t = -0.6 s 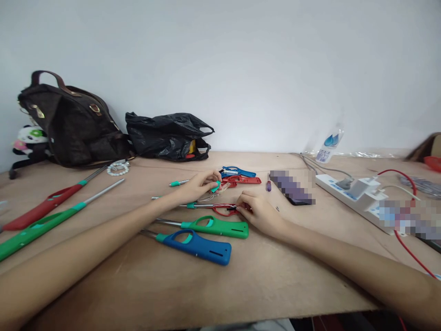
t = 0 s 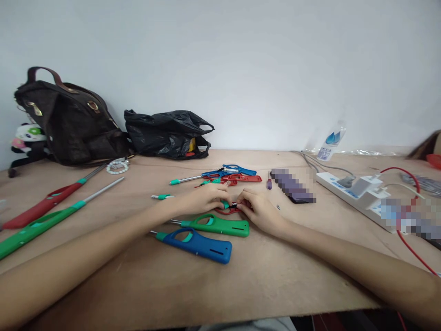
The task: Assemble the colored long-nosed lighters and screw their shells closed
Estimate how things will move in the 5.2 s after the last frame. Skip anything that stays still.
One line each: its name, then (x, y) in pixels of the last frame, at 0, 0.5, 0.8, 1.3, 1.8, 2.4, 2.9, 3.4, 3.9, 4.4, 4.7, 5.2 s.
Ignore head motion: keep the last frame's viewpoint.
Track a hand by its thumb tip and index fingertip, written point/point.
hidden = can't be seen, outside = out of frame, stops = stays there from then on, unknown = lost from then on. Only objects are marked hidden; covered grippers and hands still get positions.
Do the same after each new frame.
left hand: (224, 203)/(232, 208) (224, 203)/(226, 210) (227, 205)/(229, 209) (228, 202)/(228, 206) (229, 204)/(224, 207) (220, 206)/(225, 211) (211, 199)/(218, 193) (209, 203)/(208, 210) stops
right hand: (240, 205)/(240, 209) (240, 205)/(240, 208) (239, 205)/(239, 209) (240, 204)/(240, 208) (240, 207)/(243, 214) (243, 210)/(237, 214) (243, 208)/(236, 212) (235, 211)/(225, 208) (234, 211)/(224, 207) (248, 180)/(246, 180) (253, 174)/(249, 177) (246, 190)/(243, 184)

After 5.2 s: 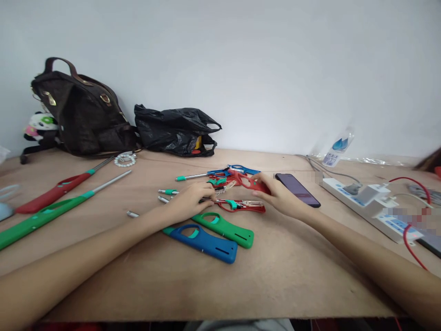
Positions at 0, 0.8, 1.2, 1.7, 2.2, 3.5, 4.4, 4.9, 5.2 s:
red long-nosed lighter: (233, 205) (230, 204) (230, 205) (230, 205) (231, 206) (232, 200) (236, 212) (244, 193) (241, 201)
red lighter shell half: (251, 183) (237, 198) (236, 201) (236, 202) (237, 203) (236, 198) hidden hidden hidden
left hand: (215, 201)/(214, 204) (215, 201)/(218, 192) (214, 202)/(218, 198) (215, 202)/(218, 199) (216, 202)/(219, 201) (215, 196)/(221, 196) (231, 207)/(235, 212) (213, 186)/(216, 176) (221, 196)/(222, 194)
right hand: (252, 190)/(249, 184) (244, 204)/(236, 194) (241, 207)/(235, 198) (242, 209)/(236, 200) (241, 210)/(236, 203) (245, 204)/(250, 207) (237, 210)/(241, 215) (248, 197)/(255, 200) (240, 205)/(250, 207)

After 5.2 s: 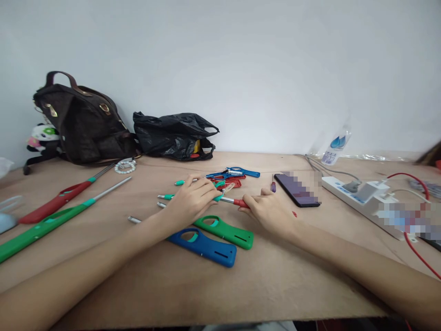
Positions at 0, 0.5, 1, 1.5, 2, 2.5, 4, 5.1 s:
red long-nosed lighter: (240, 203) (233, 216) (233, 219) (233, 208) (248, 209) (245, 212) (245, 204) (241, 210)
tiny metal screw: (283, 210) (283, 210) (283, 210) (283, 210) (283, 210) hidden hidden (276, 201)
left hand: (219, 199)/(220, 197) (231, 214)/(223, 220) (232, 216)/(224, 225) (213, 212)/(212, 207) (250, 211)/(253, 208) (241, 213)/(248, 210) (252, 214)/(256, 207) (246, 216)/(247, 211)
right hand: (239, 207)/(249, 209) (243, 212)/(244, 222) (243, 215)/(244, 226) (251, 213)/(248, 204) (281, 191)/(275, 196) (284, 207)/(280, 211) (253, 209)/(260, 221) (282, 206)/(282, 209)

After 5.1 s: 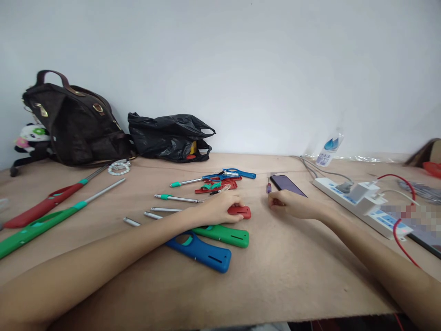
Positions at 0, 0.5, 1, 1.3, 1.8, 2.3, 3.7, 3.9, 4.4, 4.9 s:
tiny metal screw: (271, 202) (252, 202) (247, 207) (247, 207) (247, 206) (247, 207) hidden hidden hidden hidden
right hand: (277, 207)/(277, 211) (251, 205)/(254, 207) (248, 209)/(249, 210) (250, 209)/(249, 211) (249, 210)/(249, 211) (250, 208)/(247, 212) (268, 191)/(261, 194) (265, 194)/(265, 200) (265, 190)/(262, 193) (270, 180)/(268, 178)

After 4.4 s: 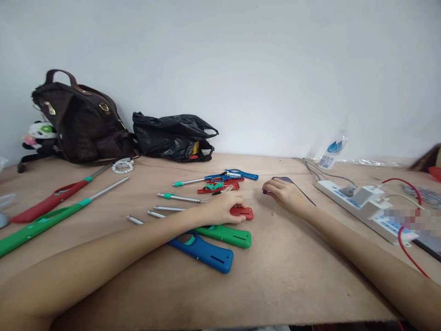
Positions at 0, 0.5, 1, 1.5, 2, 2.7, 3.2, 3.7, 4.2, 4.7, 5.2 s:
small purple-handled screwdriver: (265, 191) (267, 187) (266, 187) (257, 187) (258, 188) (257, 184) (260, 186) (259, 185) stops
right hand: (267, 191)/(264, 194) (274, 181)/(272, 179) (272, 183)/(268, 179) (255, 177)/(254, 183) (252, 183)/(254, 185) (252, 184)/(250, 178) (252, 186)/(250, 178) (257, 182)/(249, 174) (259, 180)/(247, 176) (257, 181)/(247, 176) (253, 182)/(246, 174)

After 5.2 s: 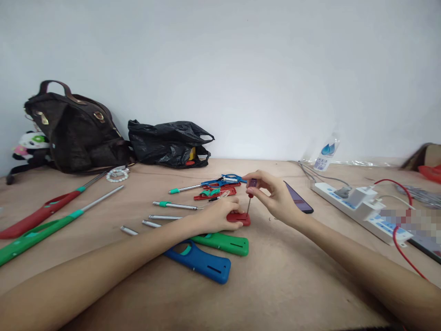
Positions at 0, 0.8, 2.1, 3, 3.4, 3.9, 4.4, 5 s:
right hand: (249, 188)/(242, 180) (252, 189)/(242, 179) (251, 188)/(237, 177) (251, 188)/(240, 185) (252, 187)/(240, 186) (252, 187)/(238, 184) (249, 187)/(250, 183) (251, 191)/(249, 187)

